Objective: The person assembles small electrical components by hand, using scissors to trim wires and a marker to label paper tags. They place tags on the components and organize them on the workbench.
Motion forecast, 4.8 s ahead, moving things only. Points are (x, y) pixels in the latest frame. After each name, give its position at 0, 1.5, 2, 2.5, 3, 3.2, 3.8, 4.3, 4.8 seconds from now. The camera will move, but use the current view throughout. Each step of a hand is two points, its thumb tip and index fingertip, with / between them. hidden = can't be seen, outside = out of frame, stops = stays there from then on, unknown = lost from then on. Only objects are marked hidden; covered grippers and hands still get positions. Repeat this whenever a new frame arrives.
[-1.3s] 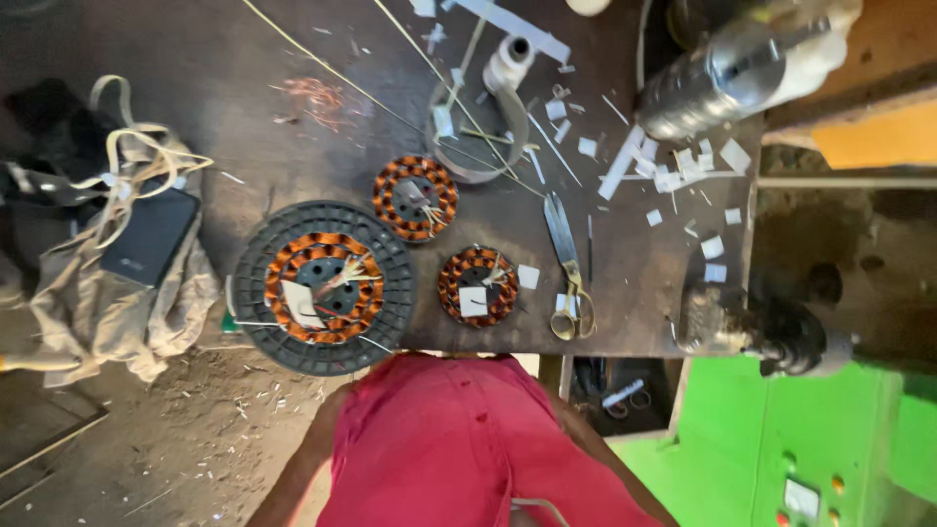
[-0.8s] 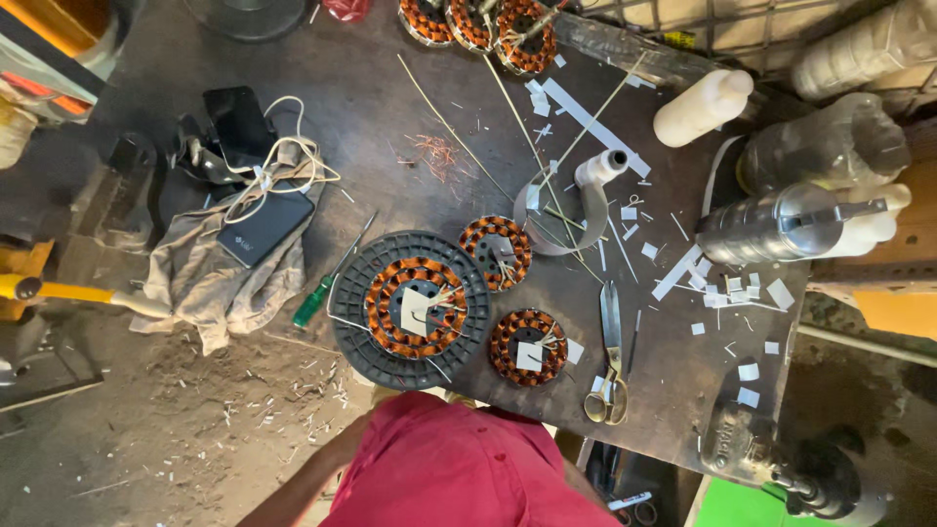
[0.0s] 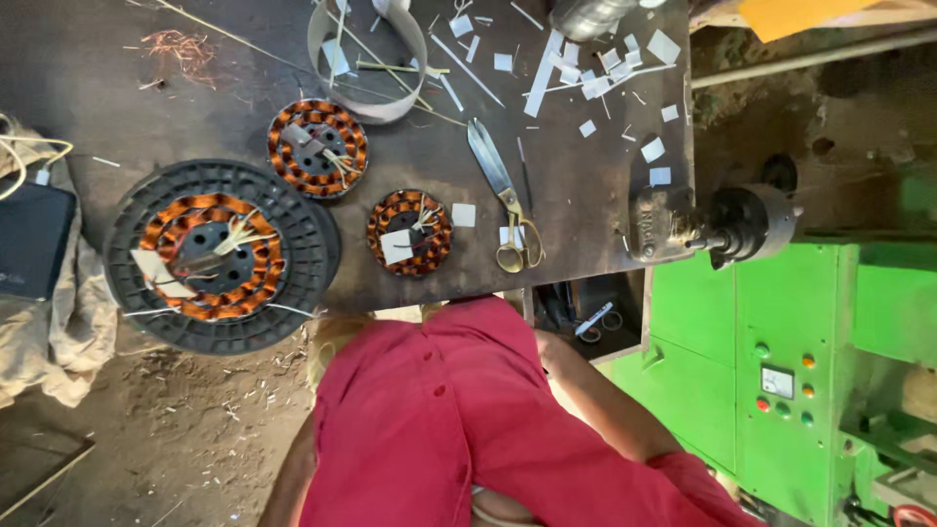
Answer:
small copper-wound stator with white tag: (408, 233) (408, 233) (400, 213) (385, 222) (288, 71) (27, 17) (80, 107) (127, 94) (145, 103)
green-handled screwdriver: (63, 290) (63, 290) (63, 290) (63, 290) (63, 290) (63, 290) (63, 290) (59, 224) (98, 239)
left hand: (357, 407)/(365, 379) (315, 393)/(330, 371) (366, 334)/(362, 312) (357, 325)/(348, 324) (257, 358)/(241, 348) (227, 356)/(216, 346) (129, 326)/(125, 317) (115, 232)/(94, 227) (135, 298)/(104, 297)

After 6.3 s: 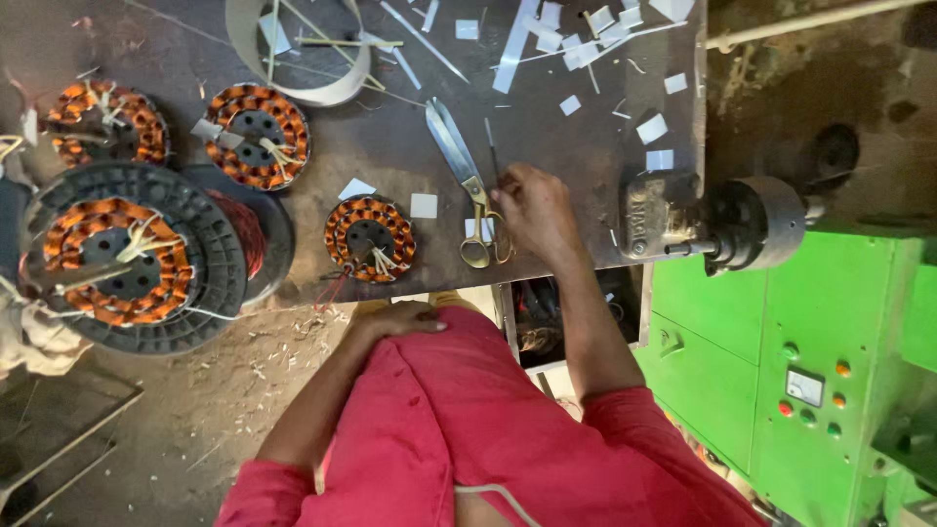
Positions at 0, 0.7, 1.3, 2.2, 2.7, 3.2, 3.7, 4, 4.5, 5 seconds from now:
small copper-wound stator: (369, 237) (369, 237) (396, 227) (402, 224) (402, 229) (388, 228) (391, 221) (396, 221) stops
brass-handled scissors: (473, 187) (472, 190) (497, 254) (444, 243) (415, 231) (468, 237) (429, 246) (427, 246) (433, 244) (471, 239)
left hand: (445, 330)/(439, 323) (339, 328)/(340, 311) (401, 232)/(392, 205) (408, 215)/(408, 203) (405, 224)/(404, 212) (387, 224)/(392, 214) (379, 223)/(392, 216) (382, 224)/(393, 213) (375, 235)/(378, 221) (368, 237)/(363, 226)
right hand: (492, 197)/(496, 187) (470, 247)/(474, 223) (521, 310)/(491, 312) (481, 303)/(438, 305) (426, 325)/(400, 282) (472, 316)/(467, 285) (428, 326)/(445, 282) (421, 309)/(438, 280) (439, 316)/(451, 275) (474, 331)/(472, 285)

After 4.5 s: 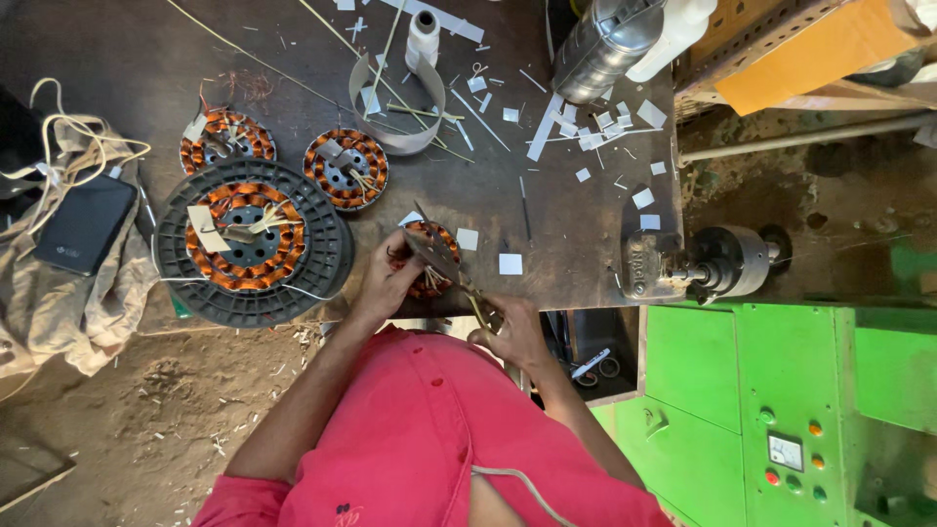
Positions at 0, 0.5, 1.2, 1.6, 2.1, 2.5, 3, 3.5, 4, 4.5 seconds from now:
brass-handled scissors: (458, 280) (493, 273) (462, 268) (459, 271) (462, 270) (463, 266) (491, 264) (463, 277) (458, 269) (454, 269)
right hand: (470, 337)/(479, 302) (507, 344)/(496, 313) (473, 320)/(474, 293) (462, 325)/(471, 286) (466, 318)/(477, 291) (469, 307)/(480, 298) (498, 301)/(491, 297) (482, 327)/(477, 319) (473, 317)/(466, 303) (457, 318)/(467, 299)

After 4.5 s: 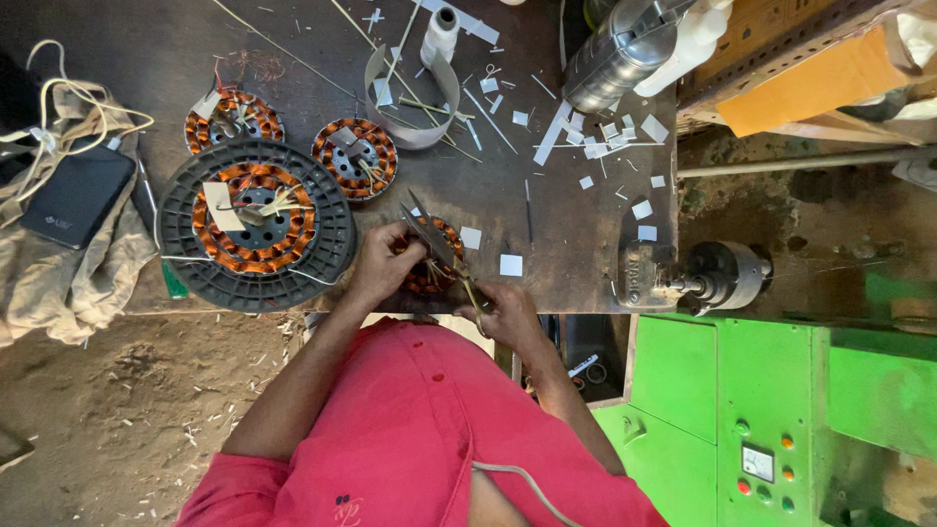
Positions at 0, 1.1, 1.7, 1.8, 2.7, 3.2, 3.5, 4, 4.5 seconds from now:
brass-handled scissors: (455, 265) (481, 256) (461, 277) (461, 275) (462, 264) (465, 265) (465, 263) (515, 254) (593, 225)
left hand: (421, 243)/(429, 234) (416, 248)/(414, 231) (413, 258)/(427, 240) (414, 259)/(428, 242) (431, 256)/(436, 249) (430, 260)/(437, 250) (429, 260)/(435, 251) (419, 262)/(412, 236) (396, 253)/(386, 222)
right hand: (456, 314)/(466, 295) (489, 301)/(480, 285) (453, 346)/(482, 301) (452, 343)/(481, 298) (460, 307)/(477, 289) (463, 303)/(486, 295) (462, 298)/(481, 291) (501, 287)/(509, 279) (525, 268)/(544, 245)

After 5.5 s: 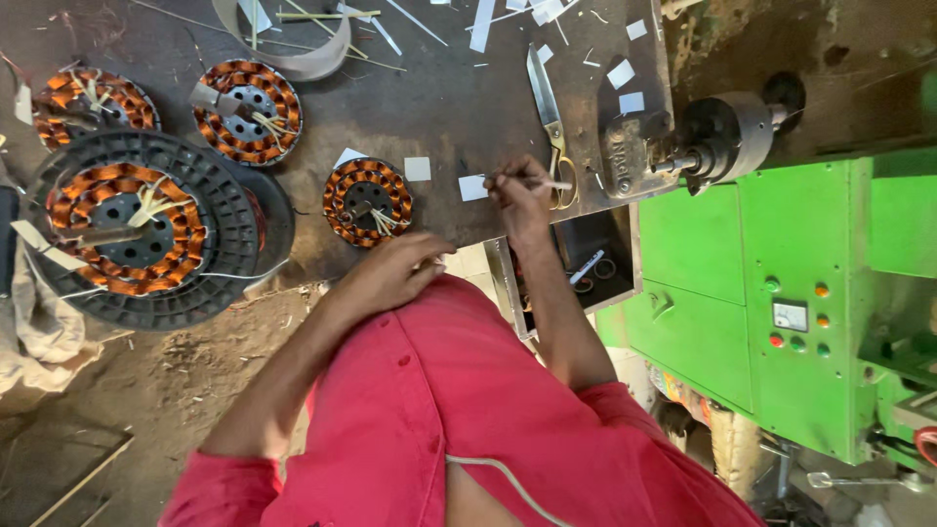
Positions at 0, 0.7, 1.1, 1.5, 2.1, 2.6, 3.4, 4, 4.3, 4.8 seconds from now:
thin dark pen: (533, 183) (503, 214) stops
left hand: (444, 270)/(454, 249) (471, 244)/(484, 223) stops
right hand: (502, 179)/(513, 175) (482, 197)/(492, 204) stops

